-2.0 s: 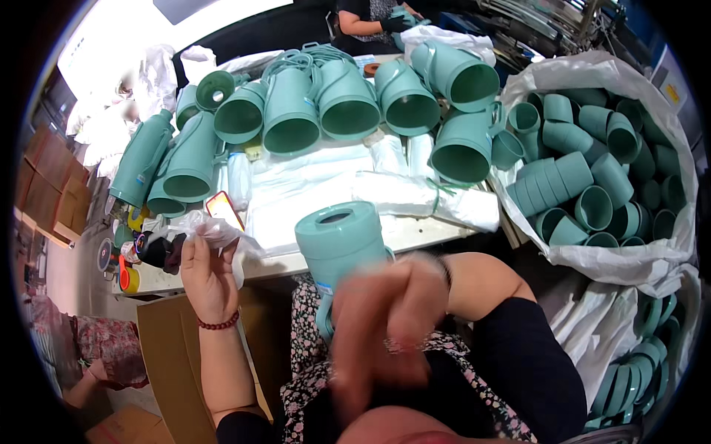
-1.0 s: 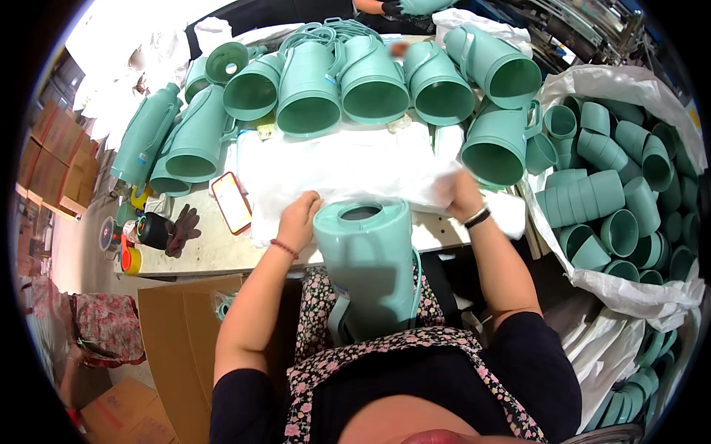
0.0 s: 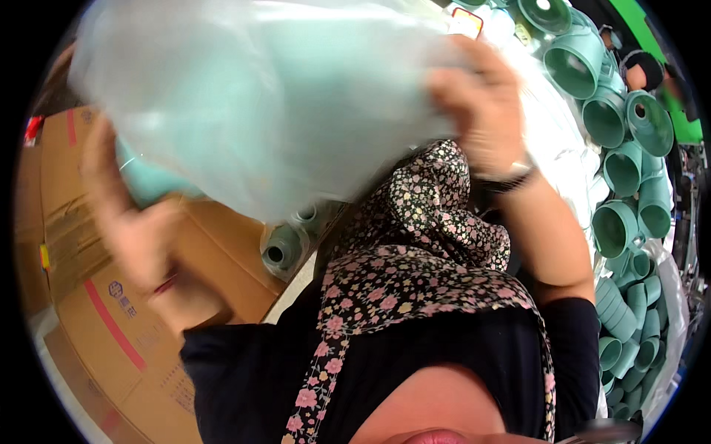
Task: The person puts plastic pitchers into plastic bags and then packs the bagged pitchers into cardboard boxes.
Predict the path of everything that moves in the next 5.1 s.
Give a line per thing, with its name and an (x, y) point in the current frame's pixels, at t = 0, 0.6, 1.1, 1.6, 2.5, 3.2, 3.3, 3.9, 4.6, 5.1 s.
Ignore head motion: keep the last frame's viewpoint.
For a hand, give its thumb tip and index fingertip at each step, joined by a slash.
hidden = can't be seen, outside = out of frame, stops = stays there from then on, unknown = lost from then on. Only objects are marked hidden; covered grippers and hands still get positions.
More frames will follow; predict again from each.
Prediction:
green plastic pitcher: (283, 117) (299, 153) hidden hidden hidden hidden hidden hidden hidden hidden
green plastic pitcher: (649, 122) (635, 107) (616, 216) (566, 244) (576, 258) (552, 231) (550, 231) (529, 217) (443, 138) (477, 175)
green ring-shaped pitcher base: hidden hidden hidden hidden (657, 280) (587, 169) (584, 166) (559, 161) (438, 49) (518, 134)
clear plastic bag: (267, 111) (290, 159) hidden hidden hidden hidden hidden hidden hidden hidden
left hand: (181, 203)/(139, 110) (275, 154)/(271, 148) (598, 203)/(621, 190) (606, 151)/(606, 145) (625, 231)/(641, 197) (611, 138)/(612, 138) (607, 133)/(608, 133) (572, 206)/(593, 160) (432, 11)/(436, 34) (592, 120)/(580, 114)
right hand: (424, 74)/(416, 74) (626, 128)/(620, 136) (628, 212)/(635, 198) (510, 432)/(525, 435) (662, 332)/(665, 318) (640, 222)/(632, 201) (637, 220)/(631, 199) (585, 217)/(617, 196) (517, 117)/(519, 116) (611, 127)/(610, 125)

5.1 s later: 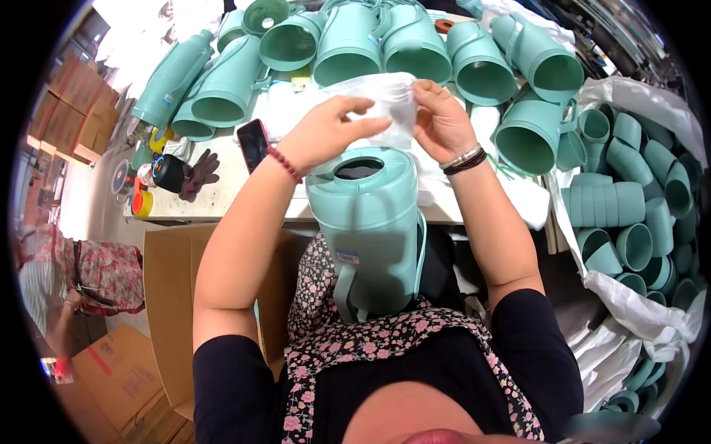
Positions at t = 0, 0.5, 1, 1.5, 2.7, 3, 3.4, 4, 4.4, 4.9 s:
green plastic pitcher: (369, 233) (369, 233) (369, 233) (369, 233) (372, 241) (375, 253) (168, 381) (263, 333) (231, 325) hidden
green plastic pitcher: (228, 83) (228, 83) (228, 83) (228, 83) (228, 83) (228, 83) (228, 83) (228, 83) (228, 83) (203, 91)
clear plastic bag: (372, 105) (389, 101) (384, 136) (382, 131) (366, 232) (365, 239) (182, 388) (262, 333) (231, 325) hidden
left hand: (375, 117)/(373, 118) (344, 114)/(335, 120) (318, 147)/(325, 146) (320, 149)/(332, 148) (317, 350)/(325, 338) (320, 351)/(320, 334) (170, 418)/(142, 398) (268, 342)/(254, 337) (205, 200)/(201, 193) (243, 111)/(234, 110)
right hand: (416, 87)/(414, 87) (435, 84)/(422, 85) (429, 184)/(431, 181) (423, 189)/(417, 183) (433, 278)/(426, 270) (350, 314)/(352, 284) (166, 362)/(164, 330) (377, 278)/(384, 264) (398, 263)/(394, 262) (507, 242)/(513, 230)

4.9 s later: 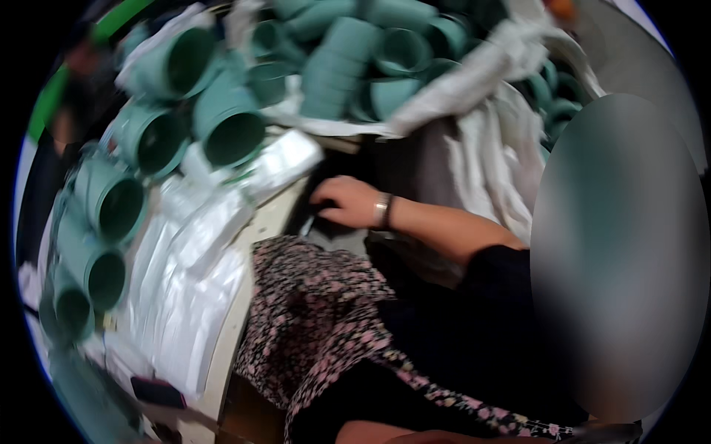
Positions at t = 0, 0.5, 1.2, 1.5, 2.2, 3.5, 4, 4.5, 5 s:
green plastic pitcher: (94, 402) (275, 348) (317, 320) (284, 313) (259, 362) (255, 331) (276, 287) outside (373, 437)
green ring-shaped pitcher base: hidden (531, 170) (215, 237) (199, 263) (183, 386) (198, 301) hidden hidden hidden
clear plastic bag: hidden hidden hidden hidden hidden (167, 260) (251, 318) outside (372, 440)
left hand: (119, 378)/(116, 382) (177, 381)/(170, 374) (152, 289)/(162, 248) (173, 315)/(153, 289) (164, 421)/(164, 403) (163, 327)/(165, 326) (354, 409)/(352, 402) outside (375, 443)/outside
right hand: (329, 210)/(322, 196) (550, 174)/(547, 151) (250, 222)/(226, 185) (213, 249)/(199, 202) (152, 336)/(136, 315) (240, 189)/(237, 186) (346, 362)/(321, 359) outside (120, 208)/(121, 206)

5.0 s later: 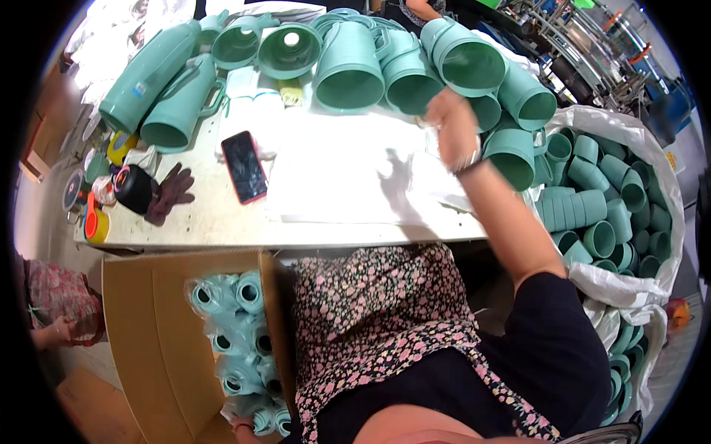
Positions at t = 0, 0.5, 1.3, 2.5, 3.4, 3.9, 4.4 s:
green plastic pitcher: (463, 55) (502, 219) (466, 284) (496, 272) (319, 278) (417, 258) (417, 258)
green ring-shaped pitcher base: hidden (625, 371) (609, 381) (529, 209) (226, 228) (419, 209) (419, 209)
clear plastic bag: hidden hidden hidden hidden hidden (409, 136) (406, 162)
left hand: (246, 416)/(225, 412) (360, 212)/(372, 156) (419, 173)/(420, 154) (468, 249)/(452, 176) (171, 248)/(193, 222) (382, 166)/(371, 163) (321, 149)/(333, 147)
right hand: (440, 99)/(434, 97) (502, 219)/(501, 203) (632, 375)/(633, 375) (494, 272)/(521, 186) (353, 193)/(352, 186) (427, 113)/(411, 113) (453, 169)/(457, 163)

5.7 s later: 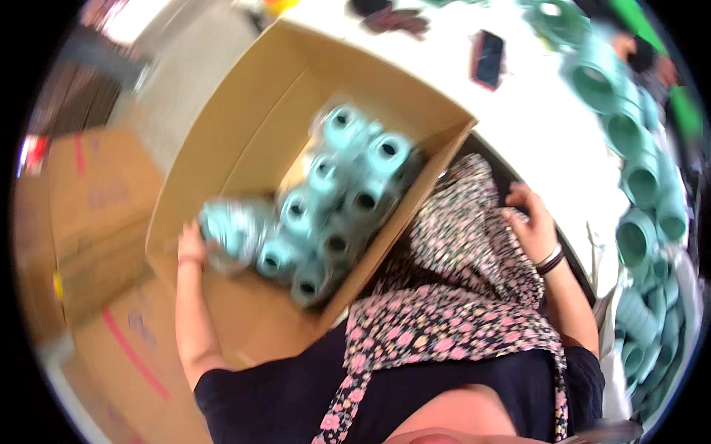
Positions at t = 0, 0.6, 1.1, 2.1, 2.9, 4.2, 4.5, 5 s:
green plastic pitcher: (233, 230) (259, 189) stops
green plastic pitcher: outside outside outside (583, 164) (568, 275) (469, 167) (474, 172) (528, 200)
green ring-shaped pitcher base: hidden hidden hidden outside (630, 235) (422, 72) (447, 102) (538, 144)
clear plastic bag: (237, 233) (259, 189) stops
left hand: (214, 248)/(196, 218) (332, 65)/(321, 46) outside (563, 37)/(563, 37) (645, 193)/(631, 183) (387, 37)/(415, 45) (405, 38)/(417, 63) (579, 95)/(574, 94)
right hand: (509, 213)/(516, 188) (559, 291)/(567, 289) (505, 290)/(526, 274) outside (636, 266)/(644, 244) (514, 175)/(505, 150) (496, 126)/(493, 129) (598, 102)/(601, 104)

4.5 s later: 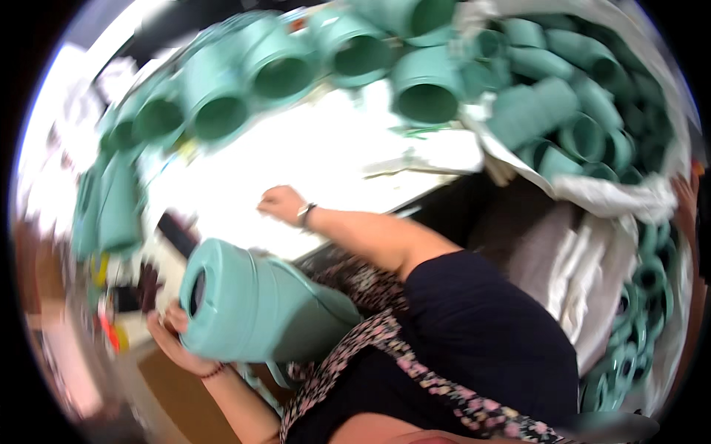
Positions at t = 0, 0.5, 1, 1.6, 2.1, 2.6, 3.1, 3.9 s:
green plastic pitcher: (267, 309) (312, 264) (312, 264) (322, 266) (223, 417) (243, 390) hidden hidden
green plastic pitcher: (213, 98) (213, 98) (213, 98) hidden hidden (222, 92) (361, 227) (385, 244)
green ring-shaped pitcher base: (207, 295) (258, 228) (258, 228) hidden hidden hidden hidden hidden
clear plastic bag: hidden (249, 132) (260, 151) (319, 211) (216, 404) (245, 390) hidden hidden
left hand: (150, 320)/(170, 320) (210, 160)/(216, 153) (205, 215)/(206, 209) (325, 378)/(320, 361) (245, 439)/(223, 433) (257, 383)/(245, 382) (191, 277)/(179, 196) (314, 158)/(312, 104)
right hand: (259, 208)/(264, 206) (213, 145)/(219, 135) (327, 110)/(327, 102) (330, 350)/(318, 323) (256, 372)/(235, 367) (229, 84)/(236, 97) (408, 276)/(389, 247) unknown

